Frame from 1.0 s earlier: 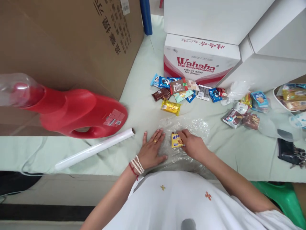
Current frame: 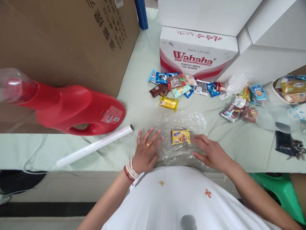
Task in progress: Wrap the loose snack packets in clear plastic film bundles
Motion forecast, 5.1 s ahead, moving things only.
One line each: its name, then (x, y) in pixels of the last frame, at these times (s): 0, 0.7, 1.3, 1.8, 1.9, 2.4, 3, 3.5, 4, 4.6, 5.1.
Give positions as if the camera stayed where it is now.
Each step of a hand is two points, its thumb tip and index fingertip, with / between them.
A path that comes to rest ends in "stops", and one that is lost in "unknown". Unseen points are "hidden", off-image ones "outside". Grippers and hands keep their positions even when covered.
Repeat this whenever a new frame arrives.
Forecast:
yellow cookie packet: (181, 137) (181, 137) (181, 137) (181, 137) (181, 137) (183, 135) (177, 133) (179, 136) (181, 133) (184, 135) (197, 134)
clear plastic film sheet: (182, 137) (180, 139) (180, 134) (179, 129) (178, 128) (177, 127) (173, 132) (178, 136) (182, 133) (187, 136) (198, 133)
left hand: (158, 154)/(165, 138) (161, 158)/(166, 151) (156, 141)/(155, 142) (159, 130)/(157, 130) (156, 130)/(154, 126) (180, 139)/(184, 134) (178, 140)/(180, 138) (158, 133)/(155, 131) (177, 134)/(181, 133) (182, 136)/(181, 134) (186, 150)/(191, 132)
right hand: (192, 153)/(188, 140) (205, 157)/(199, 156) (204, 148)/(201, 147) (199, 128)/(195, 124) (192, 130)/(187, 126) (185, 126)/(182, 121) (184, 136)/(177, 136) (183, 143)/(173, 143) (184, 145)/(177, 146) (190, 142)/(186, 142) (205, 135)/(202, 128)

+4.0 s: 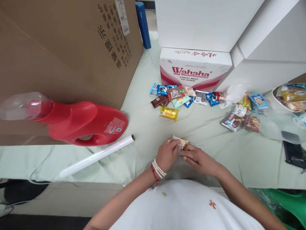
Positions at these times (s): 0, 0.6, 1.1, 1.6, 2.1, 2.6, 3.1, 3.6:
yellow cookie packet: (181, 144) (185, 146) (198, 145) (272, 123) (274, 122) (274, 122) hidden hidden
clear plastic film sheet: (182, 144) (187, 147) (198, 145) (272, 123) (274, 122) (274, 122) hidden hidden
film-wrapped brown nut snack packet: (252, 124) (252, 124) (252, 124) (252, 124) (252, 124) (247, 124) (281, 123) (272, 119)
left hand: (178, 145)/(182, 144) (183, 147)/(181, 145) (187, 162)/(191, 143) (147, 163)/(150, 157) (148, 162)/(151, 158) stops
right hand: (185, 156)/(178, 157) (190, 153)/(187, 153) (206, 146)/(203, 139) (280, 122)/(279, 118) (258, 126)/(253, 132) (251, 122)/(248, 124) (288, 117)/(287, 120) (281, 115)/(278, 118)

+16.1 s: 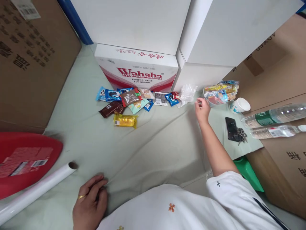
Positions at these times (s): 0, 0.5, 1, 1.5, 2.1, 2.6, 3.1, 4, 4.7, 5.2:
clear plastic film sheet: (198, 102) (190, 110) (159, 145) (147, 145) (150, 156) (148, 159) (143, 166) (136, 154) (144, 154) (146, 157)
left hand: (104, 188)/(107, 183) (94, 196)/(99, 191) (144, 147)/(143, 150) (139, 148)/(138, 150) (136, 151)/(145, 153) (133, 158)/(135, 156) (129, 166)/(125, 167) (107, 157)/(107, 147) (126, 155)/(129, 150) (123, 162)/(128, 153)
right hand: (197, 102)/(197, 99) (186, 114)/(188, 115) (159, 148)/(160, 148) (152, 146)/(155, 148) (152, 149)/(153, 151) (161, 148)/(159, 149) (153, 159)/(153, 151) (153, 147)/(150, 147) (168, 166)/(165, 164) (135, 140)/(138, 138)

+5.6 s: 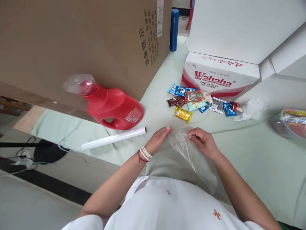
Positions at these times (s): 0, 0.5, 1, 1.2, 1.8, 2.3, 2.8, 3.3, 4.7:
clear plastic film sheet: (186, 150) (191, 138) (186, 147) (184, 146) (195, 143) (200, 141) (202, 146) stops
brown and red snack packet: (193, 96) (193, 96) (193, 96) (193, 96) (193, 96) (193, 96) (193, 96) (189, 96) (221, 112)
left hand: (171, 127)/(174, 131) (177, 116)/(173, 124) (163, 146)/(163, 140) (168, 140)/(168, 130) (172, 129)/(171, 135) (185, 137)/(188, 132) (185, 155)/(185, 132) (184, 158)/(184, 133) (177, 161)/(181, 136)
right hand: (190, 136)/(188, 138) (210, 150)/(203, 146) (210, 153)/(209, 145) (192, 139)/(193, 136) (213, 136)/(212, 138) (214, 134)/(213, 137) (210, 148)/(207, 140) (194, 102)/(192, 92) (222, 116)/(219, 112)

